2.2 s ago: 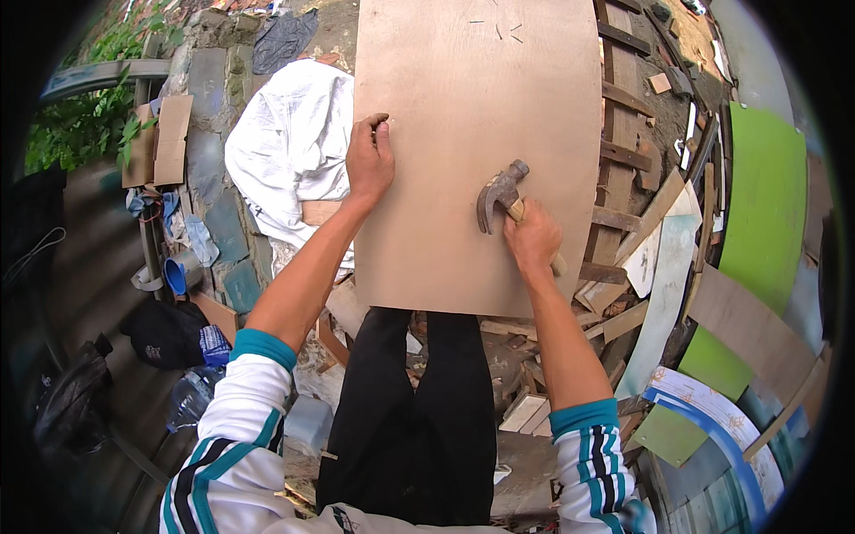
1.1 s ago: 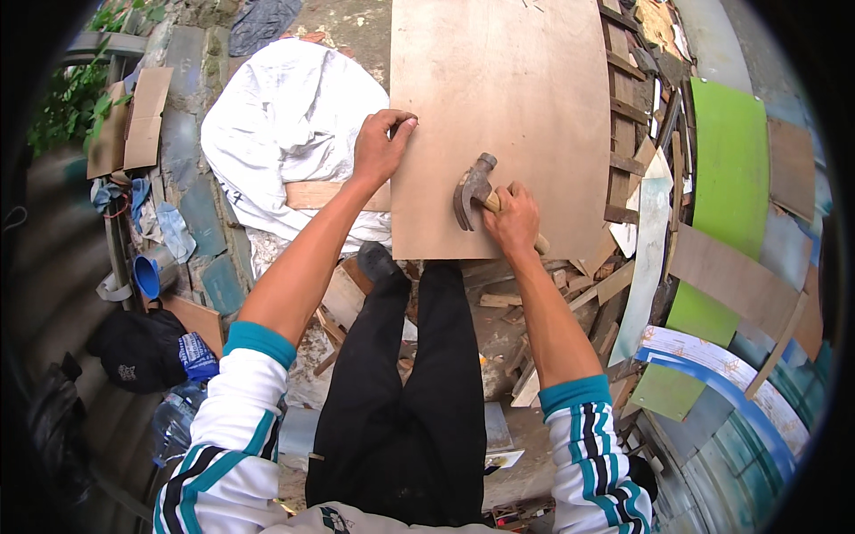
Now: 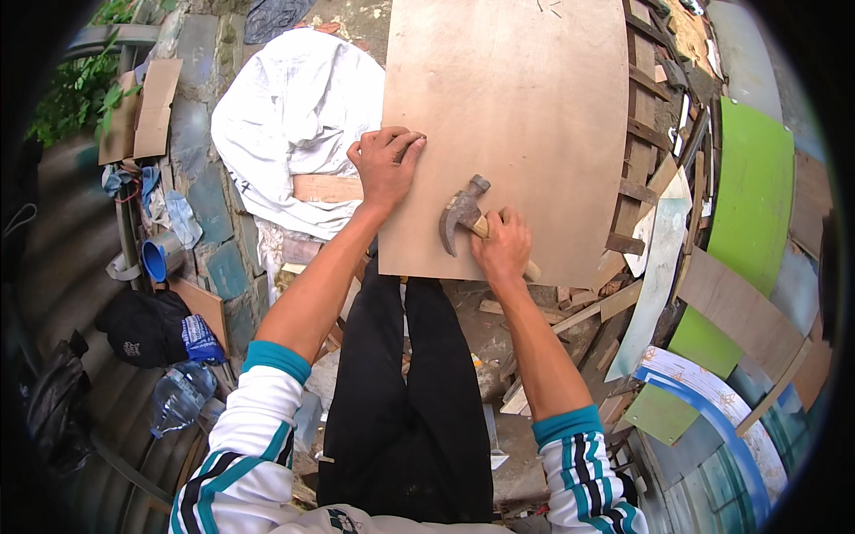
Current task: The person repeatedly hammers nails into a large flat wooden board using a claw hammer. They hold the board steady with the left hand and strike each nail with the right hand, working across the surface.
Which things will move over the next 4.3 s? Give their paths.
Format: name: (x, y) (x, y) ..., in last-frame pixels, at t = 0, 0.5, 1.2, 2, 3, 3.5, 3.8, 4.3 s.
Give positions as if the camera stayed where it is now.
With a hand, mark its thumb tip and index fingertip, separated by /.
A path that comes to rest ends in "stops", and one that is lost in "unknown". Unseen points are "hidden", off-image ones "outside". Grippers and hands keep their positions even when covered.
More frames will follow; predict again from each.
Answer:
claw hammer with wooden handle: (474, 220) (477, 221) (478, 221) (478, 221) (473, 161) (468, 158) (477, 164) (468, 164)
left hand: (421, 145)/(418, 139) (425, 145)/(422, 139) (428, 143)/(425, 137) (430, 144)/(427, 137) (435, 145)/(432, 138) (435, 147)/(434, 139) (408, 157)/(387, 146) (410, 166)/(401, 181)
right hand: (478, 231)/(488, 224) (481, 231)/(490, 225) (481, 232)/(491, 225) (480, 231)/(490, 223) (445, 156)/(454, 156) (448, 158)/(459, 160) (458, 165)/(466, 169) (451, 163)/(459, 171)

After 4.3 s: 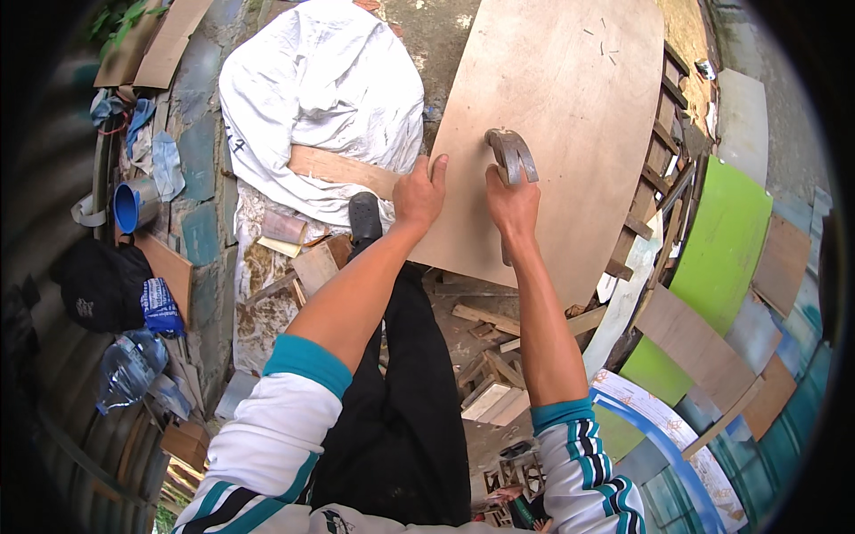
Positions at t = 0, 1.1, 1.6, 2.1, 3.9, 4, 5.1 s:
claw hammer with wooden handle: (510, 168) (510, 149) (527, 163) (501, 150) (562, 191) (560, 190) (564, 178)
small metal nail: hidden hidden (604, 66) (604, 66) (604, 66) (604, 66) (496, 176)
left hand: (443, 157)/(425, 170) (436, 157)/(421, 170) (432, 156)/(417, 171) (431, 155)/(414, 170) (548, 78)/(542, 71) (557, 73)/(552, 66) (479, 175)/(480, 169)
right hand: (496, 164)/(499, 173) (503, 165)/(502, 173) (504, 164)/(502, 167) (494, 166)/(497, 172) (554, 199)/(570, 195) (553, 199)/(569, 194) (557, 189)/(572, 187)

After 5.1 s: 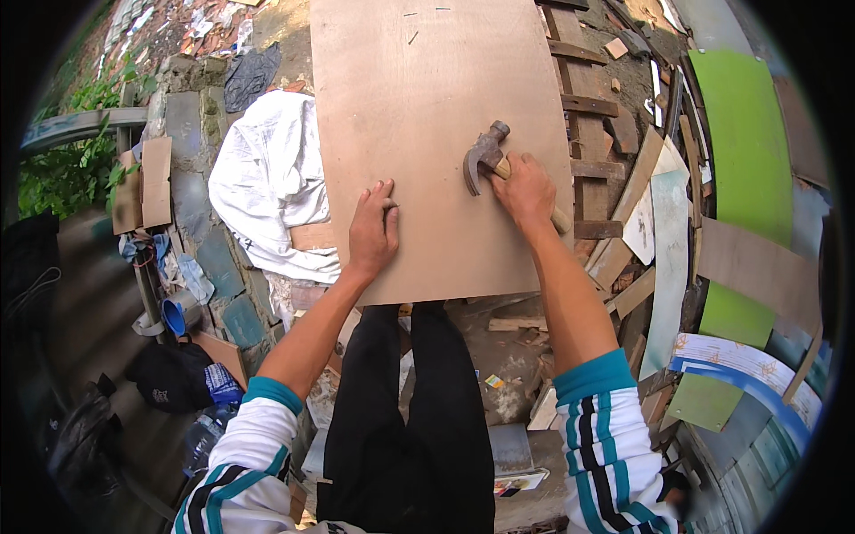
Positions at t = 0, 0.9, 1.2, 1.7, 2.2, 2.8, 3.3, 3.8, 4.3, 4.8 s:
claw hammer with wooden handle: (496, 162) (515, 180) (444, 261) (415, 274) (413, 276) (416, 280) (448, 246) stops
small metal nail: (390, 204) (336, 242) (338, 237) (331, 237) (357, 237) (355, 226) (368, 226) (378, 235) stops
left hand: (394, 205)/(393, 200) (342, 237)/(344, 230) (342, 232)/(347, 229) (340, 229)/(341, 224) (359, 232)/(362, 222) (362, 226)/(362, 221) (374, 227)/(371, 217) (380, 238)/(378, 228) (379, 235)/(372, 223) (382, 235)/(371, 222)
right hand: (494, 177)/(510, 167) (497, 192)/(521, 189) (443, 270)/(452, 255) (425, 285)/(427, 269) (422, 286)/(424, 271) (425, 289)/(426, 272) (451, 252)/(454, 240) stops

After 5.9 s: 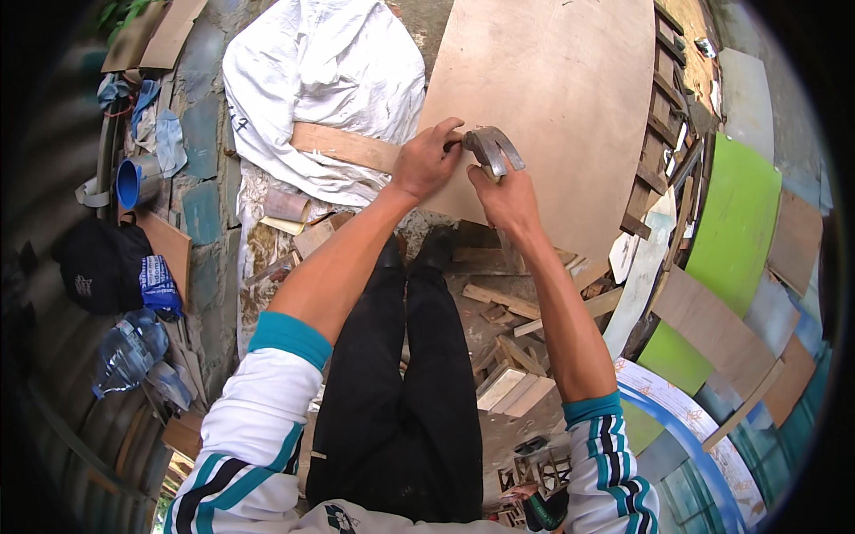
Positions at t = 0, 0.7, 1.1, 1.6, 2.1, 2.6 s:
claw hammer with wooden handle: (496, 167) (498, 164) (511, 167) (495, 167) (495, 160) (509, 179)
left hand: (460, 144)/(459, 119) (462, 145)/(459, 119) (441, 118)/(419, 102) (451, 114)/(428, 135) stops
right hand: (474, 166)/(478, 150) (475, 163)/(477, 148) (490, 171)/(496, 163) (480, 164)/(489, 153) (477, 165)/(491, 172) (483, 171)/(490, 174)

